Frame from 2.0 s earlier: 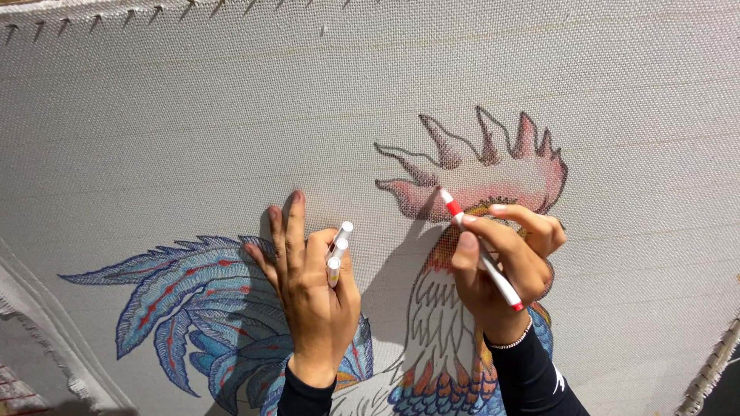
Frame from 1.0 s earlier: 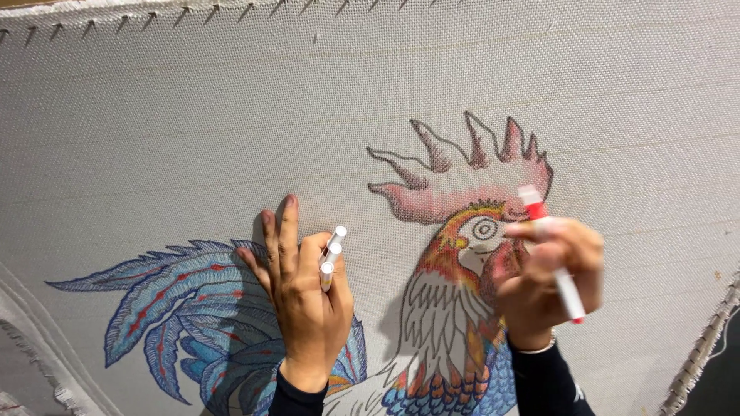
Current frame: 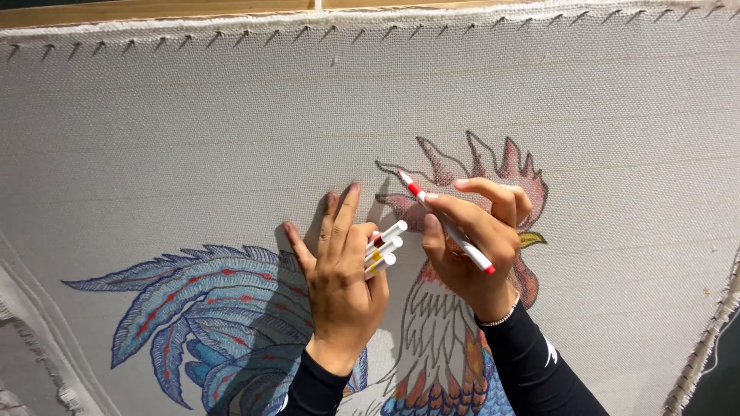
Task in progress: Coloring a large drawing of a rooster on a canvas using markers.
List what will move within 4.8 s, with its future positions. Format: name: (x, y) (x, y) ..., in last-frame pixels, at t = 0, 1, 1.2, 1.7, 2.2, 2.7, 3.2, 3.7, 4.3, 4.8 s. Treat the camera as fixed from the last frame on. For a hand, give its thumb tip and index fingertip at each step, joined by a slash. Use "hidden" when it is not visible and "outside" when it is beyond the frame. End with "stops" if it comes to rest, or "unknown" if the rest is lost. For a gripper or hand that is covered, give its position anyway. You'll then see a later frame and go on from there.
red and white marker: (446, 222) (432, 220) (434, 220) (442, 219) (443, 225) (454, 226) (445, 230) (458, 229) (463, 234) (464, 237)
right hand: (429, 216)/(431, 199) (414, 212)/(416, 196) (420, 212)/(419, 196) (424, 211)/(423, 200) (430, 214)/(427, 200) (437, 218)/(435, 204) (432, 219)/(431, 207) (438, 220)/(438, 209) (447, 222)/(445, 209) (446, 228)/(444, 216)

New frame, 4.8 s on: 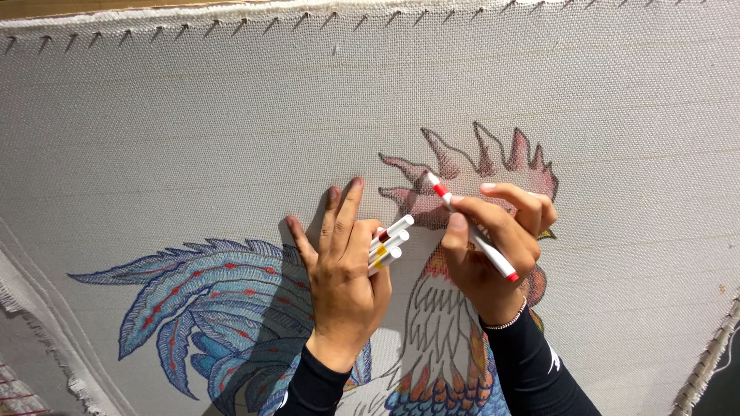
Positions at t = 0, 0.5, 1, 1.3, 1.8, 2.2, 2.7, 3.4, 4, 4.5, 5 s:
red and white marker: (472, 226) (469, 234) (479, 233) (474, 226) (475, 236) (480, 236) (487, 241) (488, 240) (489, 239) (475, 241) (481, 237)
right hand: (454, 217)/(453, 206) (457, 220)/(456, 211) (462, 221)/(461, 208) (455, 216)/(457, 203) (464, 220)/(463, 210) (466, 223)/(465, 212) (475, 228)/(473, 214) (474, 229)/(473, 215) (468, 228)/(477, 207) (453, 224)/(456, 212) (457, 222)/(461, 210)

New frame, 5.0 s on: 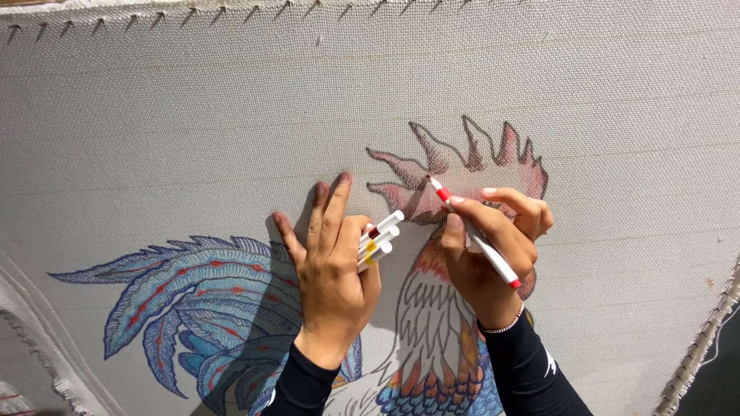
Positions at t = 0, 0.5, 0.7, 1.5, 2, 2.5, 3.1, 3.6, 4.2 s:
red and white marker: (473, 231) (484, 230) (488, 230) (475, 223) (469, 217) (485, 212) (497, 140) (500, 135) (504, 133)
right hand: (449, 216)/(453, 204) (459, 217)/(460, 206) (464, 214)/(465, 204) (452, 210)/(452, 200) (445, 206)/(446, 193) (461, 195)/(463, 181) (463, 142)/(457, 130) (464, 139)/(459, 129) (470, 139)/(463, 131)

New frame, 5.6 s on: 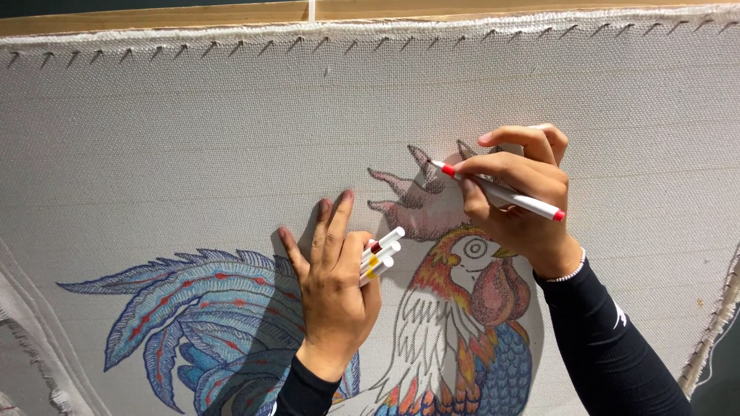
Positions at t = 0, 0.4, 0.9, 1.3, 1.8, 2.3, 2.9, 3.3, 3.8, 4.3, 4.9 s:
red and white marker: (497, 190) (502, 192) (501, 189) (505, 198) (510, 202) (513, 204) (518, 209) (521, 212) (523, 216) (524, 219) (524, 229)
right hand: (468, 186)/(463, 174) (471, 185)/(465, 176) (471, 186)/(465, 176) (476, 192)/(470, 182) (479, 195)/(475, 184) (482, 195)/(477, 187) (485, 202)/(481, 194) (489, 201)/(484, 193) (491, 205)/(486, 197) (492, 208)/(488, 201) (496, 214)/(490, 209)

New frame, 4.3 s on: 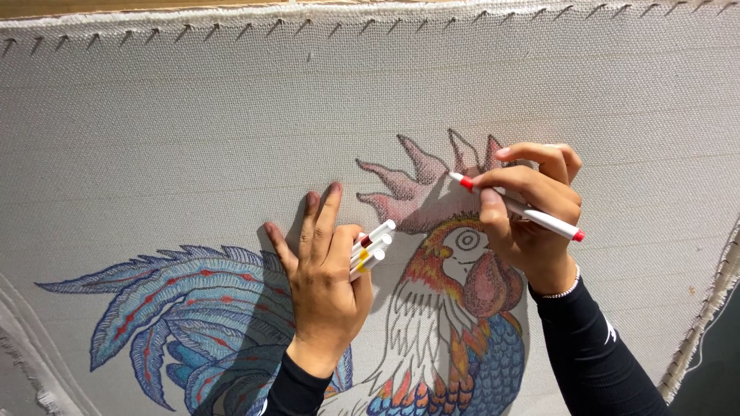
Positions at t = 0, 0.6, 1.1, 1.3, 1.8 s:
red and white marker: (516, 205) (516, 215) (517, 229) (509, 231) (496, 234)
right hand: (484, 194)/(480, 188) (488, 201)/(482, 195) (483, 213)/(480, 207) (474, 215)/(478, 198) (473, 219)/(467, 204)

